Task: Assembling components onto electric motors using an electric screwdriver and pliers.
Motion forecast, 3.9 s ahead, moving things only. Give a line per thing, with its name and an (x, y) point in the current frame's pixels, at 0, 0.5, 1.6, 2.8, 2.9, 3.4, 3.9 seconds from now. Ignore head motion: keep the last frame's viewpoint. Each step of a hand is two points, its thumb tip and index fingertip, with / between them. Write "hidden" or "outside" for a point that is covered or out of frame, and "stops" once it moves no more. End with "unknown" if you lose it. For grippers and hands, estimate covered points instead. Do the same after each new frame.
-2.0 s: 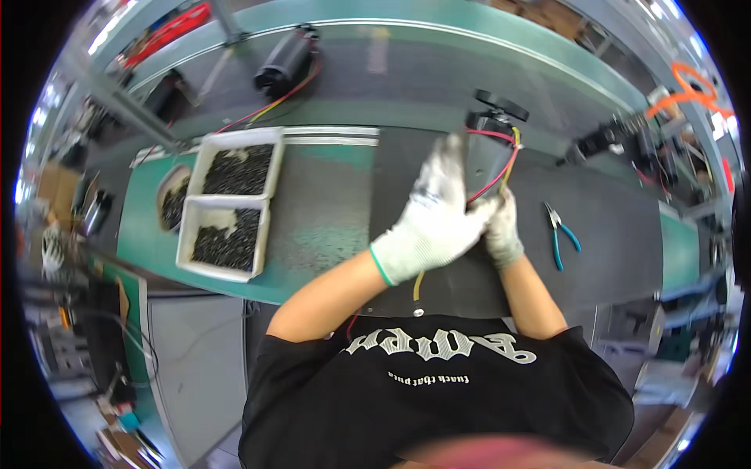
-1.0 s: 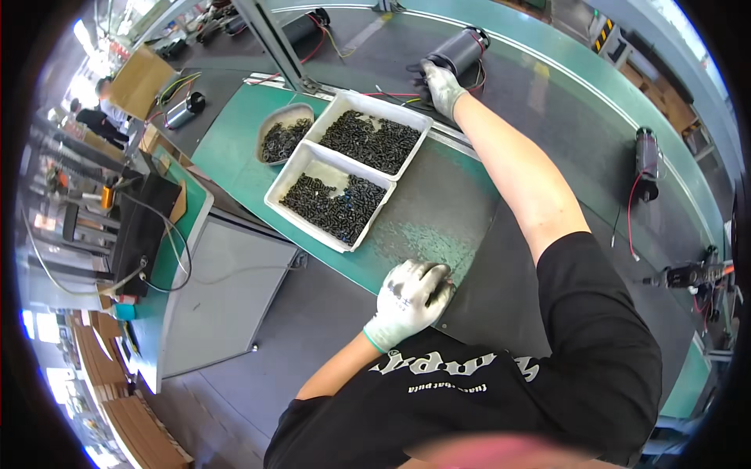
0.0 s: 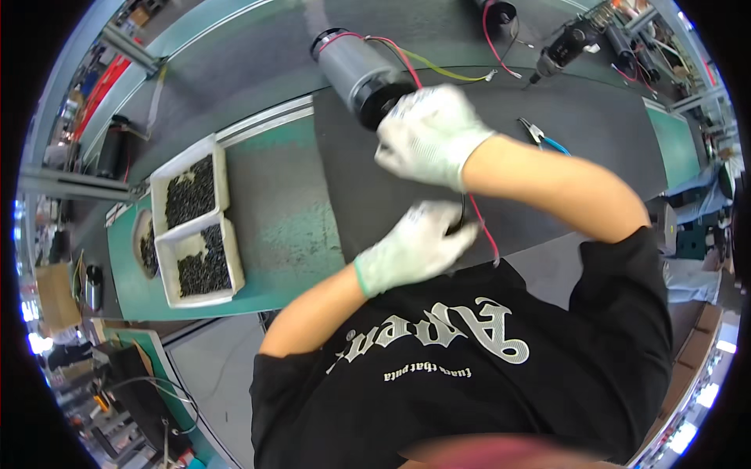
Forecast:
gray cylindrical motor with black fan and wires: (498, 9) (498, 9) (513, 11) (438, 45) stops
gray cylindrical motor with black fan and wires: (360, 76) (357, 89) (357, 89) (371, 127) (373, 123) (377, 127) (379, 128)
black electric screwdriver: (569, 45) (569, 45) (569, 45) (498, 80) (459, 78) (425, 95) (428, 99)
left hand: (475, 231)/(454, 233) (424, 245)/(420, 243) (418, 248)/(411, 252) (375, 164)/(387, 158) (381, 161)/(391, 156) (379, 156)/(405, 145) (381, 158)/(410, 146)
right hand: (388, 144)/(412, 140) (675, 73)/(670, 63) (531, 25)/(523, 31) (532, 48)/(502, 17) (484, 45)/(461, 14) (439, 61)/(435, 31) (445, 69)/(450, 38)

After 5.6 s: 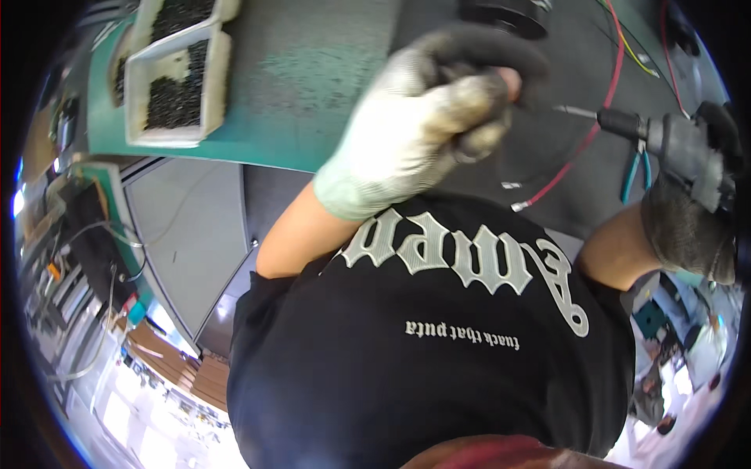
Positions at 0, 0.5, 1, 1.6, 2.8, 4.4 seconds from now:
gray cylindrical motor with black fan and wires: (505, 12) (505, 12) (506, 21) (511, 14) outside outside
black electric screwdriver: hidden hidden (663, 98) (641, 66) hidden hidden
blue-handled pliers: (640, 164) (640, 164) (640, 164) (640, 164) (640, 164) (669, 152)
left hand: (501, 88)/(522, 61) (558, 109)/(559, 112) (485, 34)/(517, 63) (509, 47)/(519, 59) (138, 75)/(134, 73) outside

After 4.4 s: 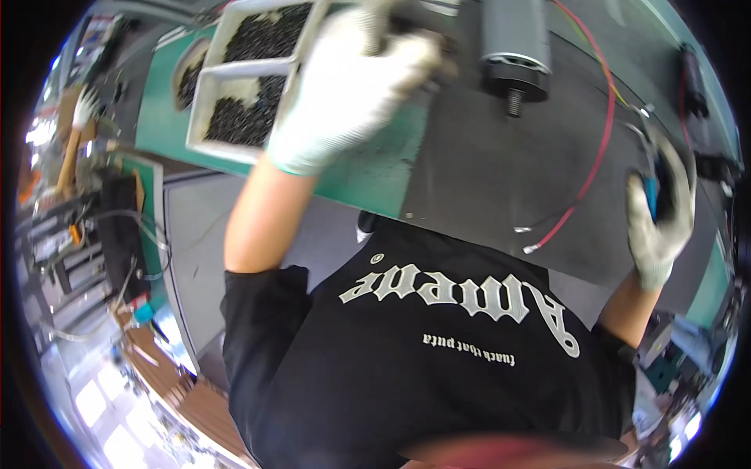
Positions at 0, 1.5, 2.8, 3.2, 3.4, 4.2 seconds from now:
gray cylindrical motor with black fan and wires: (515, 35) (508, 18) (591, 81) (572, 120) (572, 119) (616, 1)
blue-handled pliers: (649, 176) outside (696, 143) (675, 70) (665, 79) (626, 114)
left hand: (399, 36)/(405, 31) outside (609, 165)/outside (565, 221)/(589, 27) (567, 229)/(610, 18) (378, 193)/(369, 167)
right hand: (636, 167)/(650, 129) (604, 25)/(598, 14) (698, 192)/(687, 156) (659, 79)/(671, 55) (614, 114)/(631, 91) outside

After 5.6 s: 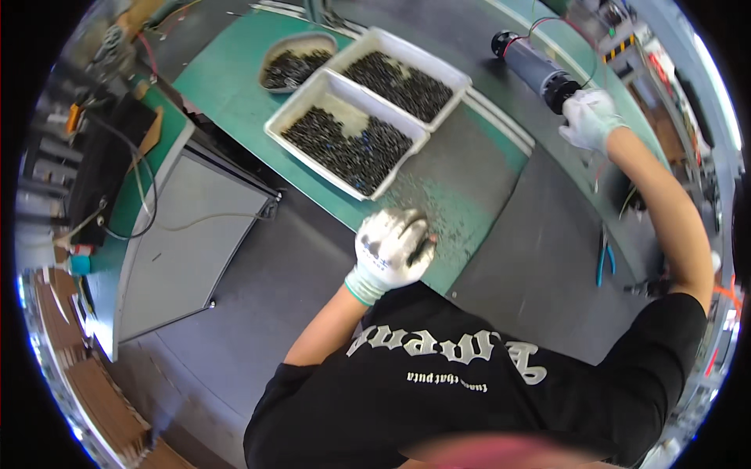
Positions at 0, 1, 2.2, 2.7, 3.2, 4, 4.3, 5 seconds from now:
gray cylindrical motor with black fan and wires: (535, 69) (571, 226) (570, 249) (570, 249) (570, 249) (552, 260) (556, 262) (556, 270)
black electric screwdriver: (655, 287) (655, 287) hidden hidden (604, 321) (613, 310) (606, 304) (607, 315)
left hand: (425, 240)/(424, 227) (402, 66)/(396, 56) (557, 276)/(566, 276) (551, 285)/(555, 287) (553, 304)/(546, 316) (532, 282)/(543, 291) (542, 286)/(552, 294) (543, 297)/(545, 293)
right hand: (568, 127)/(580, 120) (515, 291)/(518, 281) unknown

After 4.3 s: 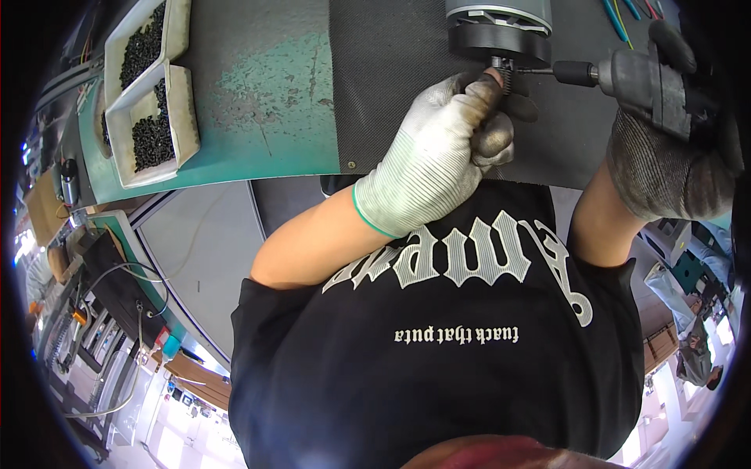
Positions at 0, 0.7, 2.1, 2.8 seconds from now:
gray cylindrical motor with black fan and wires: (499, 20) (527, 33) outside outside
black electric screwdriver: (655, 90) (665, 109) (688, 111) (664, 94)
left hand: (494, 75)/(523, 84) (517, 91)/(523, 81) (508, 75)/(525, 82) (151, 111)/(143, 111)

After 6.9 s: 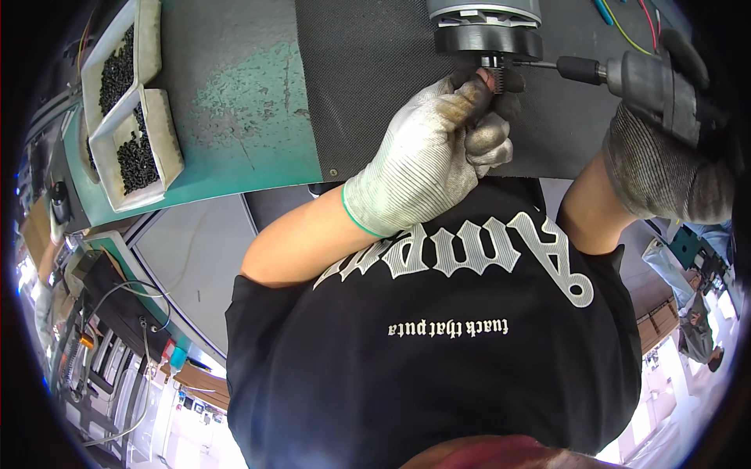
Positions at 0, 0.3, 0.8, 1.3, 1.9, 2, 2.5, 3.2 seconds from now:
gray cylindrical motor with black fan and wires: (486, 18) (490, 20) (498, 22) (496, 1) outside stops
blue-handled pliers: (603, 11) (603, 11) (603, 11) (603, 11) (603, 11) (603, 11) outside hidden
left hand: (476, 75)/(510, 79) (479, 80)/(508, 78) (497, 92)/(517, 90) (513, 100)/(483, 97) (383, 149)/(373, 118) (138, 123)/(145, 107) (93, 150)/(91, 148) (87, 152)/(86, 148)

